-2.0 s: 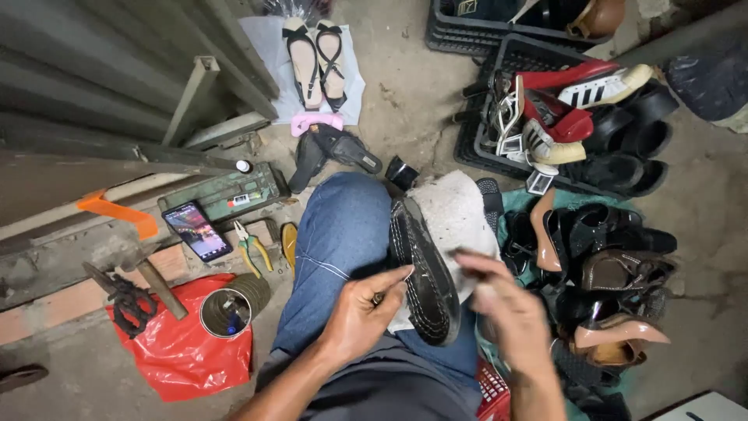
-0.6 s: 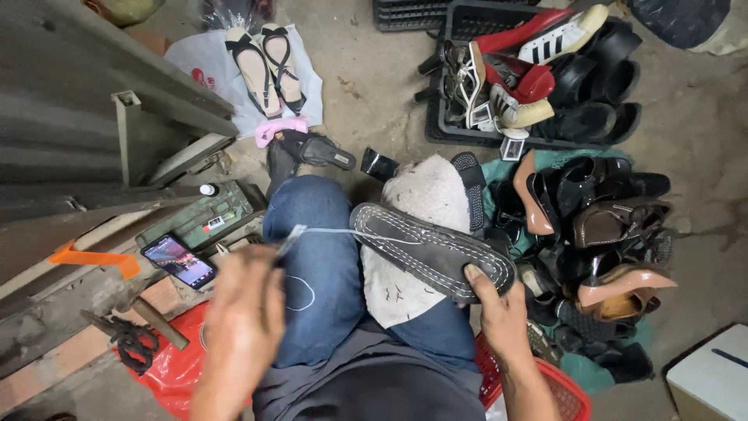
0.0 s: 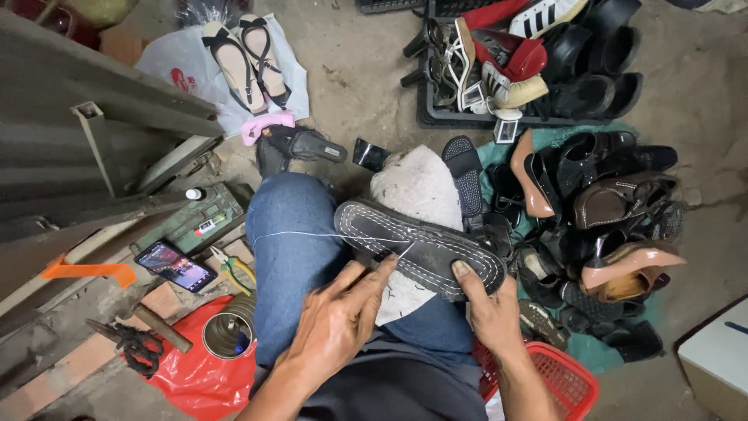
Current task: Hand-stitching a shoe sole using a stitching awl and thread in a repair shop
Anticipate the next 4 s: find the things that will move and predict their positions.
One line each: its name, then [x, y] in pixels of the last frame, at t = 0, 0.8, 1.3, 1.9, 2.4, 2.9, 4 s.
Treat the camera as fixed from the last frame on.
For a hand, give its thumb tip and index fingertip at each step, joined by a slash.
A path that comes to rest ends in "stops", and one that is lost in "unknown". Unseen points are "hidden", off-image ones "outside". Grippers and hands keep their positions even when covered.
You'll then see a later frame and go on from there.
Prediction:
black sandal with white stitching: [420, 249] [387, 265] [379, 266] [372, 274] [352, 275] [347, 277] [338, 279]
stitching awl: [395, 262] [356, 269] [357, 262] hidden hidden hidden [279, 303]
white thread: [327, 235] [327, 235] [327, 235] [327, 235] [380, 252] [386, 264] [317, 235]
left hand: [374, 290]/[395, 257] [338, 292]/[360, 270] [347, 274]/[369, 255] [355, 275]/[367, 262] [325, 270]/[331, 275] [329, 269]/[342, 268] [308, 305]/[289, 311]
right hand: [460, 267]/[453, 265] [402, 307]/[416, 271] [389, 314]/[403, 273] [380, 331]/[389, 271] [514, 231]/[540, 223] [419, 299]/[396, 308] [404, 307]/[376, 303]

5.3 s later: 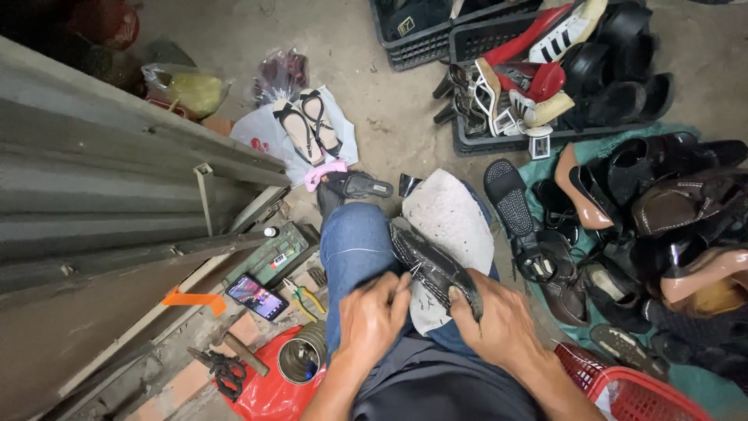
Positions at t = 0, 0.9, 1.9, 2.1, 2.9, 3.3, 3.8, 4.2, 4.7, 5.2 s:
black sandal with white stitching: [435, 268] [441, 264] [442, 269] [438, 275] [432, 274] [435, 270] [465, 257] stops
stitching awl: [406, 281] [211, 383] [417, 308] [416, 313] [415, 309] [417, 312] [295, 285] [430, 271] [443, 268] [444, 267]
white thread: [380, 255] [338, 309] [363, 271] [367, 271] [362, 271] [359, 271] [366, 262] [379, 241] stops
left hand: [406, 282]/[395, 304] [219, 376]/[220, 402] [434, 313]/[436, 295] [428, 320]/[433, 306] [427, 319]/[435, 294] [423, 316]/[436, 286] [295, 310]/[288, 290] [412, 301]/[426, 274] [422, 299]/[441, 267] [422, 301]/[441, 265]
right hand: [454, 292]/[458, 283] [464, 286]/[463, 276] [456, 308]/[482, 275] [443, 322]/[471, 280] [459, 333]/[460, 272] [465, 321]/[472, 310] [509, 274]/[504, 266] [490, 273]/[486, 269] stops

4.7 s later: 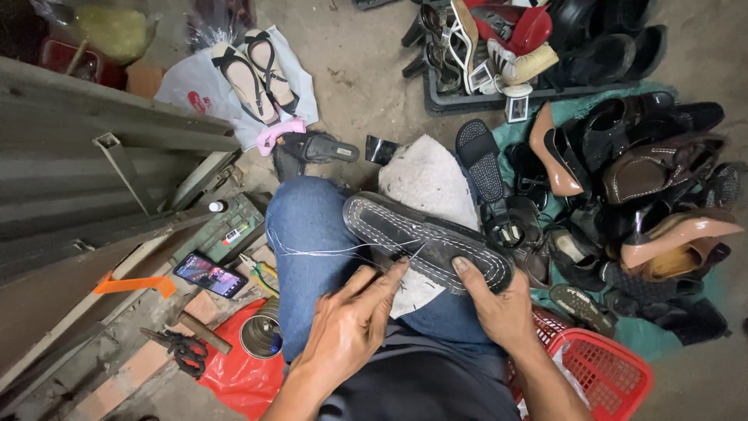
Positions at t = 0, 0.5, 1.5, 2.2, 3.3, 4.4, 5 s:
black sandal with white stitching: [428, 243] [428, 244] [386, 261] [362, 275] [336, 276] [401, 254] [403, 254]
stitching awl: [408, 261] [408, 259] hidden hidden [290, 288] [366, 269] [380, 268]
white thread: [337, 250] [337, 250] [337, 250] [391, 254] [373, 270] [322, 262] [339, 258]
left hand: [384, 296]/[405, 260] [384, 298]/[405, 258] [355, 270]/[371, 254] [336, 269]/[337, 280] [296, 299]/[269, 316] [377, 272]/[377, 259] [375, 264]/[370, 248]
right hand: [459, 263]/[452, 262] [458, 265]/[455, 262] [377, 318]/[401, 261] [410, 297]/[405, 302] [403, 290]/[392, 270] [428, 284]/[429, 252] [427, 290]/[431, 281]

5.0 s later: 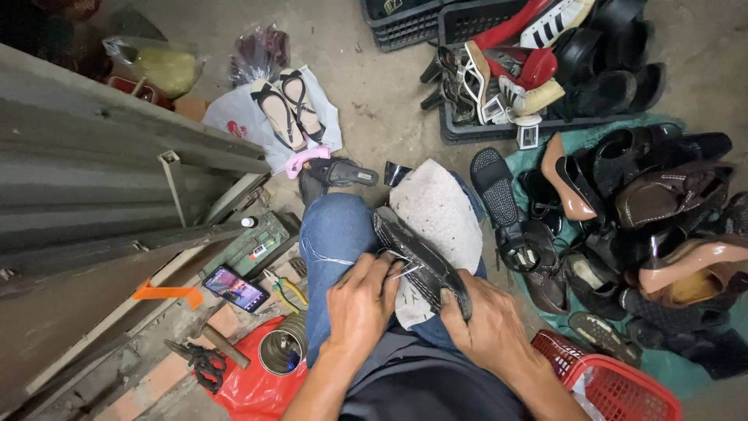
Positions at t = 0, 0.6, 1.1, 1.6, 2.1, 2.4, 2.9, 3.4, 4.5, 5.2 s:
black sandal with white stitching: [422, 262] [426, 259] [424, 259] [414, 270] [414, 267] [413, 267] [452, 258] [509, 226] [478, 239] [429, 256]
stitching awl: [401, 274] [212, 346] [293, 333] [406, 315] hidden hidden hidden [429, 208] [473, 250] [410, 268]
white thread: [365, 261] [331, 292] [381, 267] [484, 257] [333, 299] [345, 301] [367, 305] [464, 224] [396, 244] hidden
left hand: [396, 269]/[392, 255] [230, 346]/[227, 347] [375, 292]/[359, 257] [404, 307]/[410, 280] [401, 307]/[410, 279] [401, 297]/[408, 279] [438, 290]/[444, 271] [417, 230]/[422, 212] [446, 277]/[469, 252] [388, 287]/[407, 268]
right hand: [445, 294]/[449, 288] [457, 288]/[457, 270] [452, 291]/[460, 275] [554, 246]/[557, 274] [439, 321]/[443, 265] [424, 333]/[437, 312] [485, 285]/[471, 264] [545, 256]/[533, 275] [512, 271]/[507, 256] [441, 305]/[449, 271]

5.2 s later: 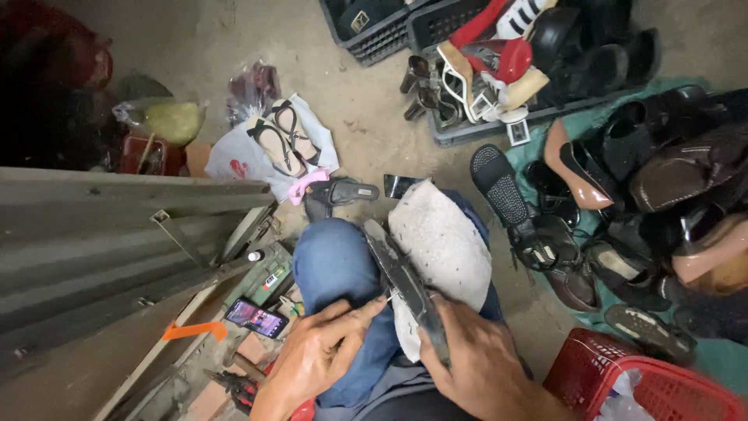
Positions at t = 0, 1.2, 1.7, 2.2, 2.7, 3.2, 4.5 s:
black sandal with white stitching: [406, 284] [378, 279] [376, 277] [374, 280] [357, 274] [368, 275] [401, 259]
stitching awl: [385, 301] hidden hidden hidden [339, 287] [329, 302] [381, 286]
white thread: hidden [389, 264] [387, 265] [373, 273] [356, 267] [333, 281] [383, 273]
left hand: [361, 324]/[383, 300] [345, 291]/[352, 297] [348, 283]/[354, 286] [350, 287]/[348, 294] [350, 293]/[330, 302] [341, 300]/[325, 326] [384, 296]/[394, 296]
right hand: [422, 335]/[428, 298] [494, 253]/[506, 240] [413, 299]/[410, 294] [395, 305]/[386, 307] [371, 281]/[361, 246] [397, 322]/[410, 330] [426, 286]/[430, 259]

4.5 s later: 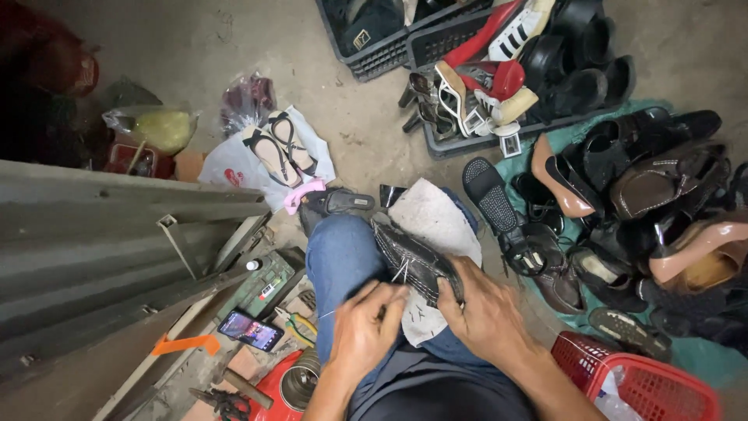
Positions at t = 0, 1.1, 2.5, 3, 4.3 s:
black sandal with white stitching: [416, 260] [415, 267] [417, 270] [403, 273] [430, 264]
stitching awl: [396, 287] hidden [412, 322] hidden [416, 281]
white thread: [400, 272] [397, 287] [462, 261] [337, 318] [335, 319]
left hand: [400, 295]/[408, 296] [402, 346]/[386, 353] [413, 306]/[416, 284] [404, 306]/[404, 294] [411, 314]/[415, 276]
right hand: [442, 284]/[443, 259] [433, 300]/[442, 280] [515, 251]/[515, 275] [414, 350]/[418, 265] [472, 286]/[467, 288]

